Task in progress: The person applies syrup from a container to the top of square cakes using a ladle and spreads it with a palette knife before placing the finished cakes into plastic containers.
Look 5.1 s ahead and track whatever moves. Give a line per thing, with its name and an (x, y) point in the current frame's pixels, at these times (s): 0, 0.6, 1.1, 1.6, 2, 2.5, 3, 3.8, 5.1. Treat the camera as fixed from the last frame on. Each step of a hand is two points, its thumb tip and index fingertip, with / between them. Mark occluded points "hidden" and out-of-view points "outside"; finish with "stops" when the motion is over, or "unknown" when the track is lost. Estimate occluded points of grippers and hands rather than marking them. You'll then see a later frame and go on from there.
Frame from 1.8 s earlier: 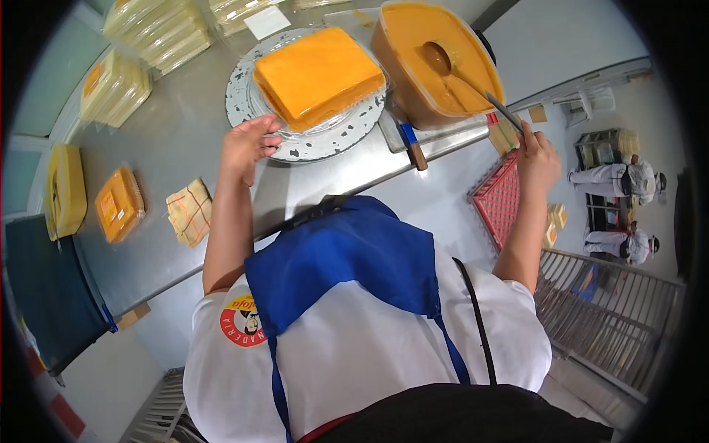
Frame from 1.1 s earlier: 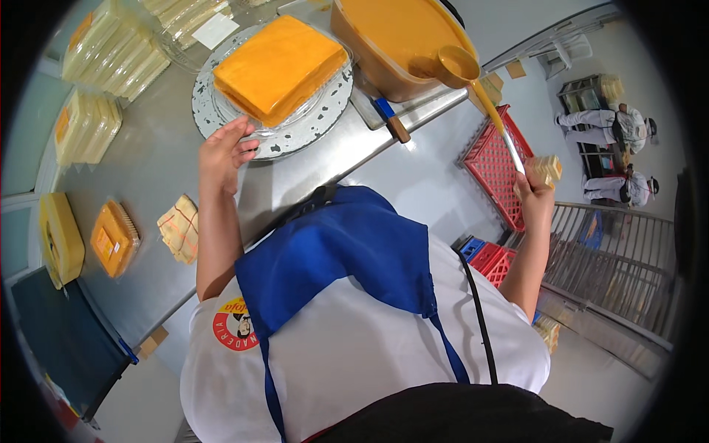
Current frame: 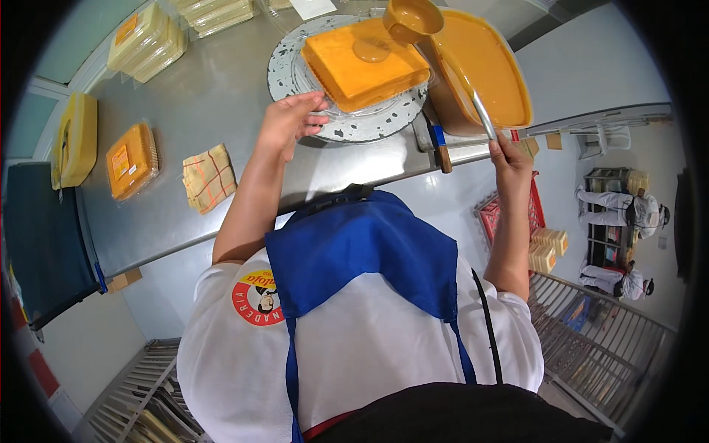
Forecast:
long-handled metal ladle: (456, 73) (502, 91) (496, 96) stops
blue-handled palette knife: (435, 130) (435, 130) (431, 130) (437, 135) (466, 134) (385, 78) (371, 70) (424, 68) (406, 118)
left hand: (317, 98)/(321, 97) (301, 89)/(306, 90) (302, 89)/(308, 92) stops
right hand: (490, 139)/(494, 128) (522, 147)/(517, 146) (448, 149)/(457, 138) (446, 160)/(448, 143) (468, 160)/(469, 141) (411, 107)/(416, 84) (400, 98)/(401, 76) (443, 100)/(453, 84) (433, 151)/(438, 127)

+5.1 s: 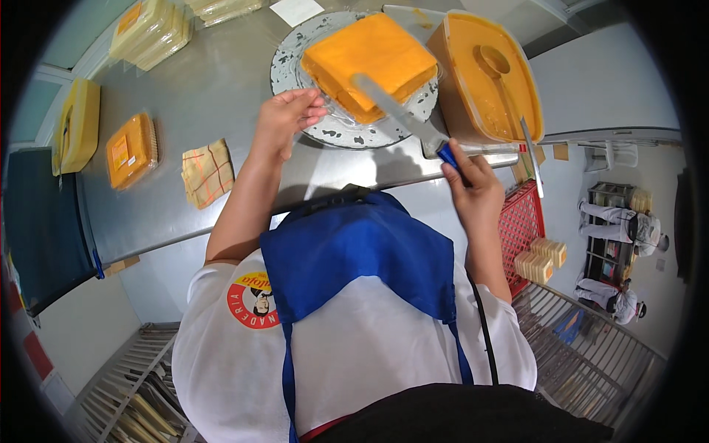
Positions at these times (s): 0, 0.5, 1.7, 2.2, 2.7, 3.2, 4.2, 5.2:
blue-handled palette knife: (421, 130) (425, 123) (522, 136) (454, 160) (447, 140) stops
square cake in clear clamshell container: (369, 66) (368, 65) (362, 60) (362, 61) (367, 63) (356, 61) (311, 45) (110, 160)
left hand: (313, 92)/(316, 95) (306, 84)/(314, 86) (292, 86)/(301, 86) outside/(290, 7) (316, 74)/(319, 64) (299, 28)/(258, 23) (236, 61)/(223, 46) (106, 187)/(98, 179)
right hand: (446, 167)/(454, 142) (450, 164)/(458, 144) (505, 169)/(521, 158) (451, 187)/(464, 170) (439, 92)/(446, 78) (433, 85)/(426, 71) (401, 63)/(390, 59) (149, 155)/(160, 124)

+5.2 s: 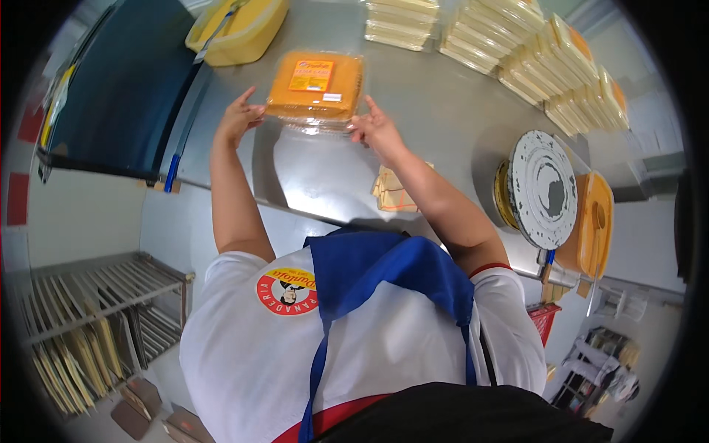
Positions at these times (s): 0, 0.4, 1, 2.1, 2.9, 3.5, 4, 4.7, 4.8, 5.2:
blue-handled palette knife: (551, 254) (551, 254) (551, 254) (551, 254) (547, 247) (566, 255) (571, 231) (580, 242) stops
square cake in clear clamshell container: (316, 87) (349, 91) stops
square cake in clear clamshell container: outside outside outside (560, 205) (559, 196) (549, 190) stops
left hand: (262, 106)/(249, 89) outside/(355, 5) outside (556, 254)/(562, 247) (546, 234)/(537, 235) (536, 221)/(535, 224) stops
right hand: (358, 120)/(372, 100) (432, 182)/(431, 165) (492, 250)/(494, 237) (559, 246)/(555, 241) (538, 260)/(548, 257) (567, 278)/(576, 269) (584, 250)/(590, 242) (592, 257)/(599, 247) stops

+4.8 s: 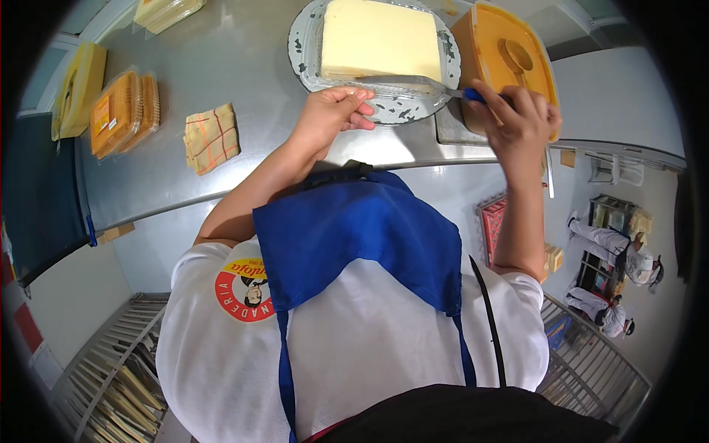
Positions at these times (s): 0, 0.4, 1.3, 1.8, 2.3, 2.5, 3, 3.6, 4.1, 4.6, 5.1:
long-handled metal ladle: (524, 84) (524, 84) (524, 84) (524, 84) (544, 112) (535, 131) (529, 148) (541, 186) (561, 159) (474, 89) (480, 64)
blue-handled palette knife: (436, 86) (451, 88) (465, 166) (449, 123) stops
square cake in clear clamshell container: (380, 42) (385, 42) (381, 46) (386, 46) (382, 48) (379, 49) (384, 49) (389, 49) stops
left hand: (364, 92)/(372, 98) (371, 96)/(380, 100) (314, 44)/(312, 38) (329, 58)/(315, 40) (316, 49)/(313, 31) (313, 45)/(313, 28) (319, 49)/(318, 33) (324, 53)/(316, 35) (327, 53)/(320, 35) (331, 54)/(322, 36) (331, 59)/(321, 40)
right hand: (480, 104)/(480, 85) (492, 106)/(493, 88) (456, 187)/(465, 179) (505, 138)/(522, 124) (567, 170)/(575, 163) (557, 180)/(563, 172) (522, 205)/(522, 202) (523, 256)/(524, 251) (537, 239)/(538, 234) (501, 175)/(515, 165) (520, 167)/(534, 158)

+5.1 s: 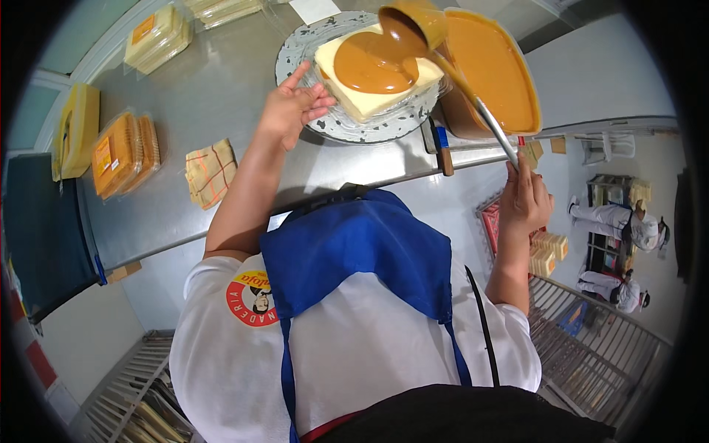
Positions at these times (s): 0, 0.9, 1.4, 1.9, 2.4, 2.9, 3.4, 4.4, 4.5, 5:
long-handled metal ladle: (460, 82) (492, 85) (467, 73) stops
blue-handled palette knife: (440, 133) (440, 133) (440, 133) (457, 154) (397, 70) (403, 73) (407, 89) (409, 76) (408, 70) (401, 67)
square cake in clear clamshell container: (378, 70) (375, 65) (372, 65) (369, 64) (365, 63) (369, 63) (365, 69) (347, 60) stops
right hand: (510, 164)/(521, 153) (525, 154)/(517, 153) (492, 143)/(505, 129) (455, 191)/(454, 172) (426, 91)/(431, 73) (437, 95)/(438, 72) (443, 108)/(443, 85) (443, 93)/(442, 75) (443, 90)/(441, 71) (436, 82)/(432, 60)

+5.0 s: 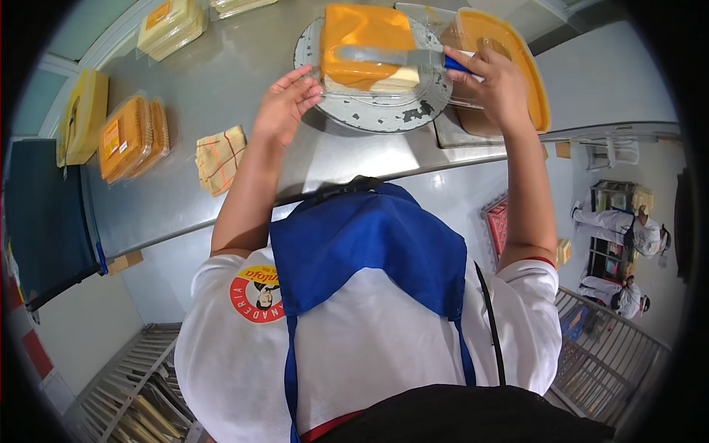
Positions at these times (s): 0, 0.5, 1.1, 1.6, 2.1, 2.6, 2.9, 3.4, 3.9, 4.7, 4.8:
blue-handled palette knife: (419, 59) (427, 54) (424, 50) (430, 49) (438, 32) (455, 50) (459, 66) (345, 33) (420, 58) (391, 60) (436, 82)
square cake in clear clamshell container: (369, 48) (371, 41) (389, 42) (395, 42) (394, 45) (390, 48) (385, 49) (394, 56) (386, 54) (386, 59) (392, 54)
left hand: (306, 79)/(311, 70) (318, 78)/(317, 87) (334, 89)/(336, 82) (327, 84)/(330, 77) (318, 84)/(325, 73) (313, 83)/(322, 72) (314, 86)/(322, 77) (318, 81)/(324, 83) (315, 83)/(322, 83) (308, 99)/(312, 83) (303, 91)/(307, 77)
right hand: (453, 74)/(449, 54) (460, 75)/(459, 52) (457, 69)/(456, 52) (465, 68)/(464, 48) (484, 56)/(479, 31) (509, 57)/(491, 35) (509, 66)/(484, 53) (361, 8)/(359, 8) (444, 51)/(441, 45) (416, 40)/(417, 32) (466, 68)/(461, 58)

